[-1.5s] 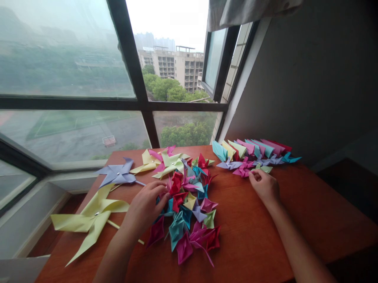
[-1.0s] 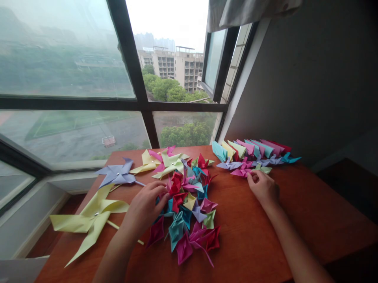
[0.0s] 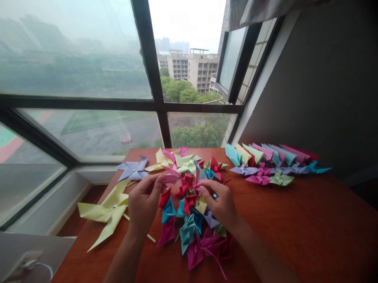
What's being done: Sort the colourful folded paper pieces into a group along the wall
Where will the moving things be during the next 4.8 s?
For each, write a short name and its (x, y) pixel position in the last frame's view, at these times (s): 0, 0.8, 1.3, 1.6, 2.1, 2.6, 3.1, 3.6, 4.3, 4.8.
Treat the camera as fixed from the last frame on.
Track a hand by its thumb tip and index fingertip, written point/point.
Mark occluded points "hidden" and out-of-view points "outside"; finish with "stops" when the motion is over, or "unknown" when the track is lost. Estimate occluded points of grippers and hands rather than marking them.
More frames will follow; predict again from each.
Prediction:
light pink paper crane: (171, 176) (198, 190) (197, 185) (196, 188) (197, 198) (198, 210) (200, 197) (198, 187) (201, 184) (268, 155)
left hand: (164, 178)/(167, 178) (186, 196)/(192, 199) (183, 194)/(191, 193) (188, 192)/(187, 183) (195, 203)/(195, 209) (189, 218)/(190, 225) (182, 207)/(183, 212) (190, 200)/(191, 204) (200, 199)/(200, 202) (196, 195)/(197, 200)
right hand: (201, 188)/(197, 187) (213, 182)/(203, 182) (203, 188)/(199, 190) (203, 191)/(199, 195) (202, 199)/(199, 202) (217, 201)/(213, 208) (222, 187)/(220, 199) (214, 181)/(211, 179) (209, 188)/(207, 186) (277, 159)/(274, 160)

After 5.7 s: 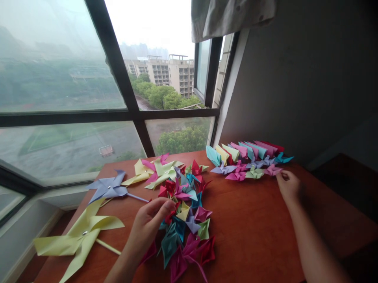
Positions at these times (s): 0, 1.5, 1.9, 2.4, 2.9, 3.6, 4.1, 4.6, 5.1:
magenta paper crane: (181, 193) (181, 193) (181, 193) (181, 193) (181, 193) (181, 193) (181, 193) (178, 191) (165, 188)
light blue paper crane: (191, 193) (191, 193) (191, 193) (191, 193) (191, 193) (191, 193) (187, 198) (186, 197) (178, 190)
left hand: (175, 203)/(176, 208) (153, 196)/(156, 197) (173, 213)/(174, 207) (166, 211)/(171, 208) (164, 208)/(167, 208) (167, 207)/(169, 208) (169, 208)/(172, 208) (183, 213)/(187, 210) (165, 203)/(166, 185)
right hand: (278, 173)/(278, 174) (251, 172)/(249, 171) (202, 180)/(203, 176) (198, 187)/(197, 188) (198, 186)/(198, 192) (201, 186)/(198, 183) (193, 195)/(191, 188) (194, 193)/(191, 188) (196, 190)/(193, 185)

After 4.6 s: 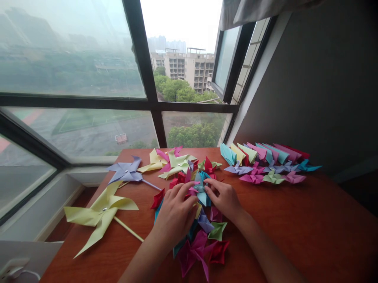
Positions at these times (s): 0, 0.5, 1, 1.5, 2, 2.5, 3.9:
magenta paper crane: (190, 184) (179, 178) (207, 180) (197, 189) (198, 196) (202, 202) (196, 185)
left hand: (195, 206)/(199, 203) (178, 193)/(181, 175) (196, 212)/(206, 190) (185, 194)/(182, 184) (193, 202)/(195, 204) (191, 207)/(189, 213) (193, 199)/(190, 200)
right hand: (206, 188)/(202, 183) (209, 186)/(206, 179) (209, 185)/(203, 181) (208, 190)/(201, 190) (204, 194)/(201, 198) (214, 189)/(212, 199) (216, 182)/(213, 182)

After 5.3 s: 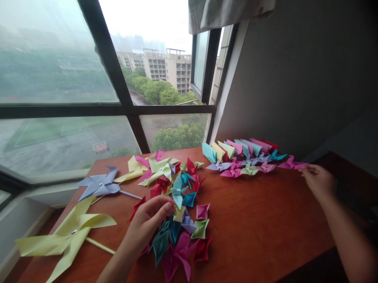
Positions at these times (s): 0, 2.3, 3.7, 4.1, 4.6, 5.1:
magenta paper crane: (292, 164) hidden (280, 163) stops

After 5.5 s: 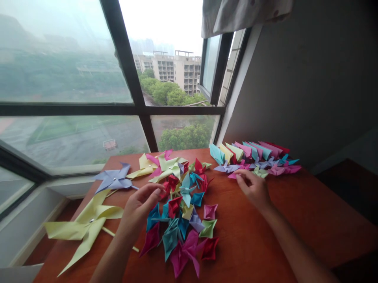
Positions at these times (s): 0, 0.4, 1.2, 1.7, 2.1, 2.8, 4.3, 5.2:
light blue paper crane: (187, 189) (185, 188) (171, 192) (174, 196) (178, 193) (181, 197) (175, 199) (180, 185)
left hand: (165, 191)/(165, 191) (172, 195)/(173, 196) (171, 196)/(172, 198) (173, 199)/(173, 204) (173, 199)/(174, 201) (178, 202)/(175, 211) (157, 208)/(158, 218) (173, 196)/(174, 198)
right hand: (237, 176)/(234, 175) (195, 189)/(195, 191) (190, 196)/(189, 199) (191, 205)/(180, 194) (191, 207)/(181, 193) (192, 186)/(191, 194) (197, 182)/(196, 192) (192, 184)/(192, 189)

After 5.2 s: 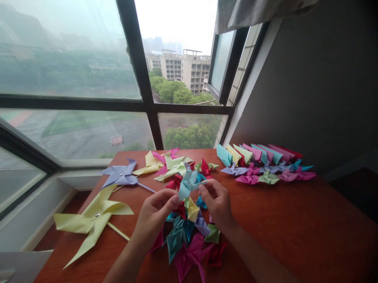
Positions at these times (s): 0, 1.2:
right hand: (200, 185)/(199, 191) (197, 194)/(195, 198)

